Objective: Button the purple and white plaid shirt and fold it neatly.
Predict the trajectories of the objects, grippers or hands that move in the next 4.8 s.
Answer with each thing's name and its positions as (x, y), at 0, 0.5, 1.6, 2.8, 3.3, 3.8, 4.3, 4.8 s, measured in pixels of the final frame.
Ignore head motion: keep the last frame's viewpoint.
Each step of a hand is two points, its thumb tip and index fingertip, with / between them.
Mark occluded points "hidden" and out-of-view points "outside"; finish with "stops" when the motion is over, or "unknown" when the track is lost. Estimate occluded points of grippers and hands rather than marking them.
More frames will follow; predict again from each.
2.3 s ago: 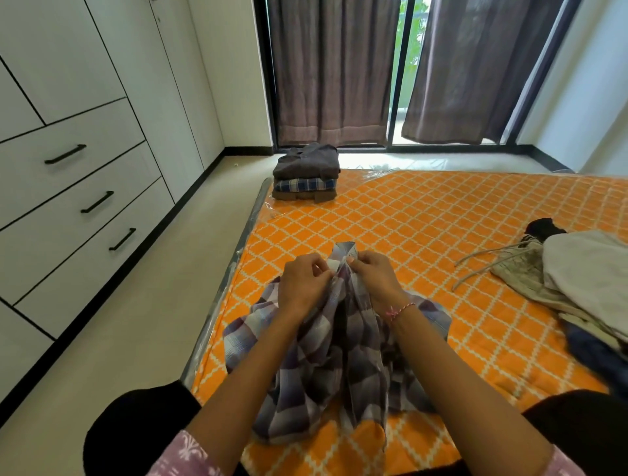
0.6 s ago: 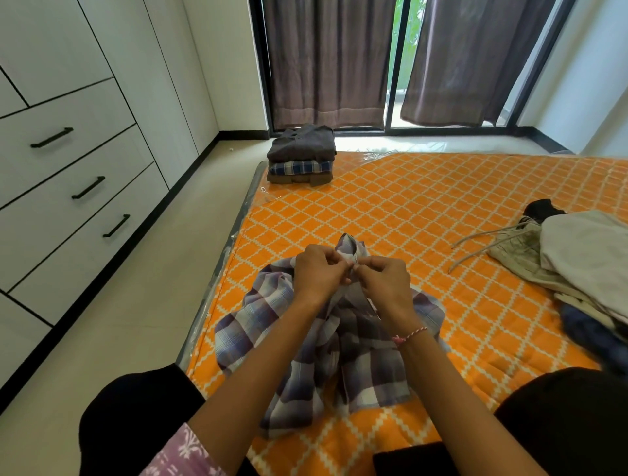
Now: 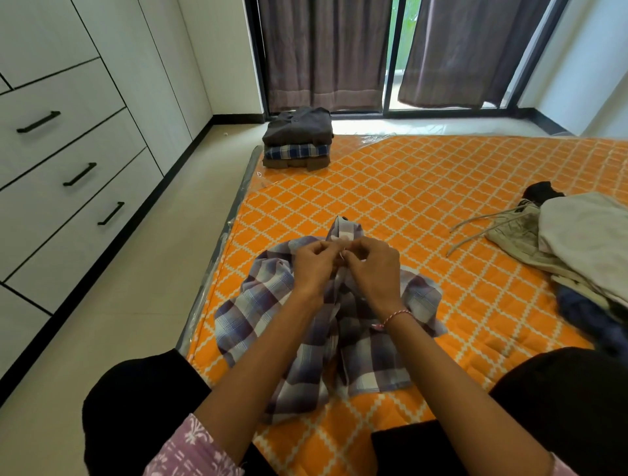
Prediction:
left hand: (344, 243)/(345, 248) (335, 251)/(332, 247) (338, 263)/(336, 259) (323, 258)/(315, 253) (327, 263)/(326, 259) (330, 270)/(332, 262) (330, 268)/(332, 271) (332, 266)/(335, 274)
right hand: (348, 249)/(345, 251) (346, 250)/(343, 255) (347, 259)/(349, 264) (347, 258)/(343, 262) (336, 259)/(334, 263) (338, 268)/(333, 268) (343, 269)/(334, 270) (343, 267)/(336, 264)

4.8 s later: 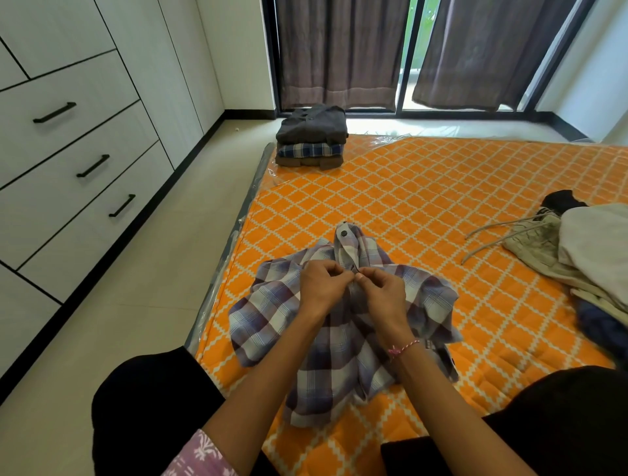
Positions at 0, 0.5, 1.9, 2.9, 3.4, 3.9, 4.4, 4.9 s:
left hand: (347, 271)/(349, 279) (348, 277)/(351, 286) (344, 282)/(346, 290) (348, 275)/(349, 279) (351, 266)/(359, 280) (348, 264)/(347, 271) (338, 283)/(351, 291) (330, 289)/(327, 286)
right hand: (358, 273)/(351, 269) (359, 278)/(353, 273) (352, 285)/(346, 278) (351, 277)/(348, 277) (360, 268)/(356, 272) (357, 258)/(352, 259) (354, 257)/(368, 278) (354, 292)/(350, 300)

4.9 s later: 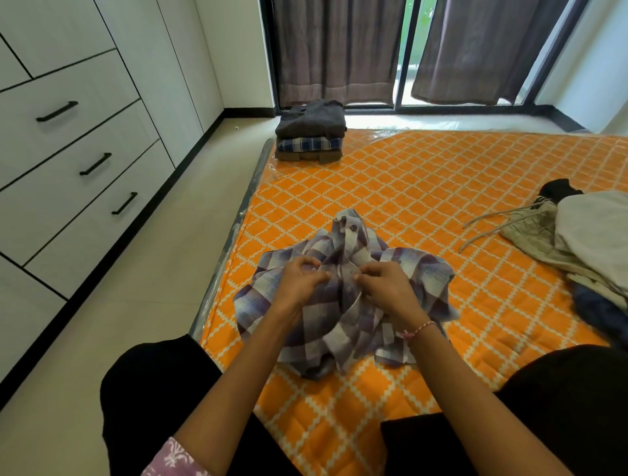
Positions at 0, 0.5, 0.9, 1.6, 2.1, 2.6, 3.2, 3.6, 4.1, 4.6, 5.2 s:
purple and white plaid shirt: (342, 294) (340, 297) (340, 298) (345, 303) (345, 306) (344, 304) (343, 302) (345, 299) (348, 307) (342, 318) (346, 280)
left hand: (329, 274)/(326, 270) (318, 274)/(329, 270) (324, 273)/(324, 275) (341, 285)/(345, 286) (345, 287)/(347, 287) (344, 286)/(345, 283) (346, 285)/(346, 281) (342, 287)/(343, 280) (347, 300)/(347, 293) (314, 245)/(310, 240) (316, 190)/(314, 194)
right hand: (353, 276)/(349, 283) (348, 276)/(341, 282) (336, 276)/(330, 279) (347, 279)/(344, 286) (353, 287)/(346, 284) (355, 295)/(345, 290) (351, 286)/(348, 285) (348, 288)/(346, 287) (350, 240)/(357, 230) (349, 252)/(352, 259) (381, 189)/(375, 194)

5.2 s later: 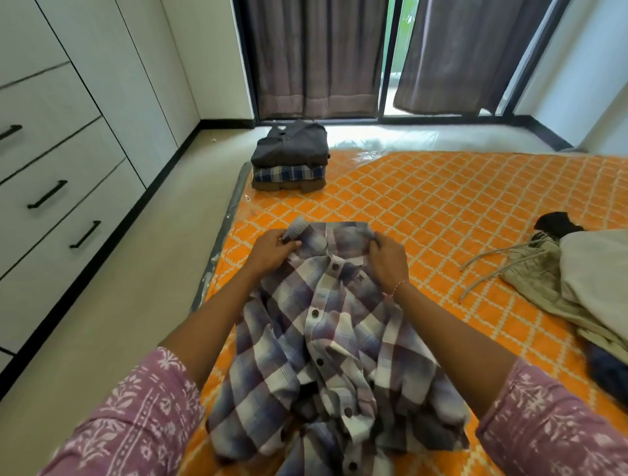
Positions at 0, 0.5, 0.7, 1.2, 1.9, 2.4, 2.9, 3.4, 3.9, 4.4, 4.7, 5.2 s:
purple and white plaid shirt: (336, 353) (351, 302) (342, 283) (347, 242) (355, 196) (364, 163) (372, 121) (363, 184) (368, 197) (412, 31) (389, 191) (394, 243)
left hand: (297, 243)/(295, 248) (282, 222)/(274, 230) (277, 169)/(274, 176) (267, 158)/(260, 177) (240, 7)/(232, 13) outside outside (263, 81)/(247, 81) (323, 99)/(327, 107) outside (315, 206)/(312, 204) (331, 277)/(327, 297)
right hand: (372, 241)/(365, 246) (378, 171)/(396, 190) (399, 188)/(408, 189) (455, 46)/(440, 63) outside outside outside (508, 22)/(511, 23) (452, 72)/(441, 69) outside (481, 209)/(473, 194) (464, 313)/(468, 316)

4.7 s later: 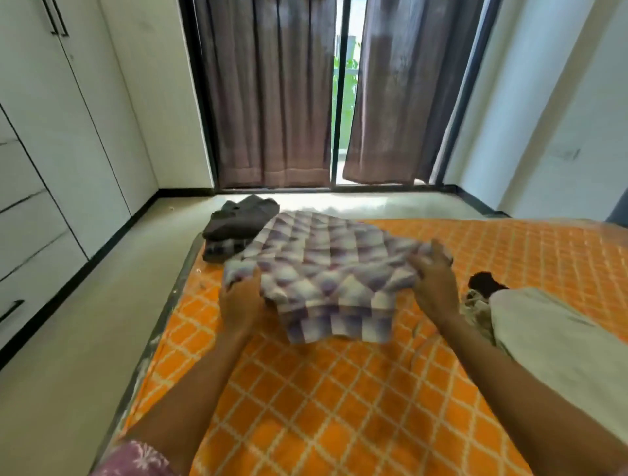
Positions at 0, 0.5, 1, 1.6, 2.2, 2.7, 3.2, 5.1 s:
purple and white plaid shirt: (332, 267) (341, 316) (342, 327) (340, 339) (336, 405) (339, 396) (344, 385) (365, 420)
left hand: (261, 285)/(259, 282) (280, 358)/(278, 380) (294, 413)/(283, 415) (317, 404)/(289, 368) (318, 444)/(295, 431) (293, 418)/(262, 388) (206, 372)/(201, 383) outside
right hand: (414, 281)/(406, 266) (413, 386)/(419, 387) (383, 437)/(384, 435) (333, 414)/(357, 377) (383, 412)/(394, 390) (395, 405)/(421, 389) (224, 396)/(243, 359) (374, 390)/(369, 404)

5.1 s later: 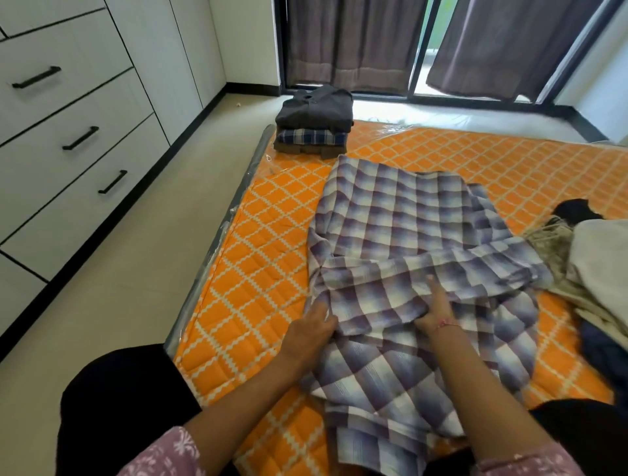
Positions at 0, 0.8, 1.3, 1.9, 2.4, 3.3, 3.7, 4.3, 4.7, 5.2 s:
purple and white plaid shirt: (412, 294) (411, 305) (409, 307) (411, 280) (415, 248) (406, 244) (411, 247) (417, 275) (404, 300) (406, 313)
left hand: (324, 338)/(326, 332) (280, 378)/(308, 335) (351, 329)/(338, 297) (348, 265)/(340, 247) (345, 203)/(345, 205) (361, 167)/(348, 160) (347, 211)/(343, 215) (365, 267)/(349, 262) (337, 305)/(315, 287) (369, 336)/(357, 308)
right hand: (424, 276)/(416, 287) (424, 329)/(424, 318) (393, 332)/(415, 314) (361, 238)/(368, 230) (392, 202)/(388, 206) (392, 165)/(391, 170) (361, 223)/(360, 235) (385, 255)/(387, 258) (376, 297)/(399, 287) (439, 313)/(461, 306)

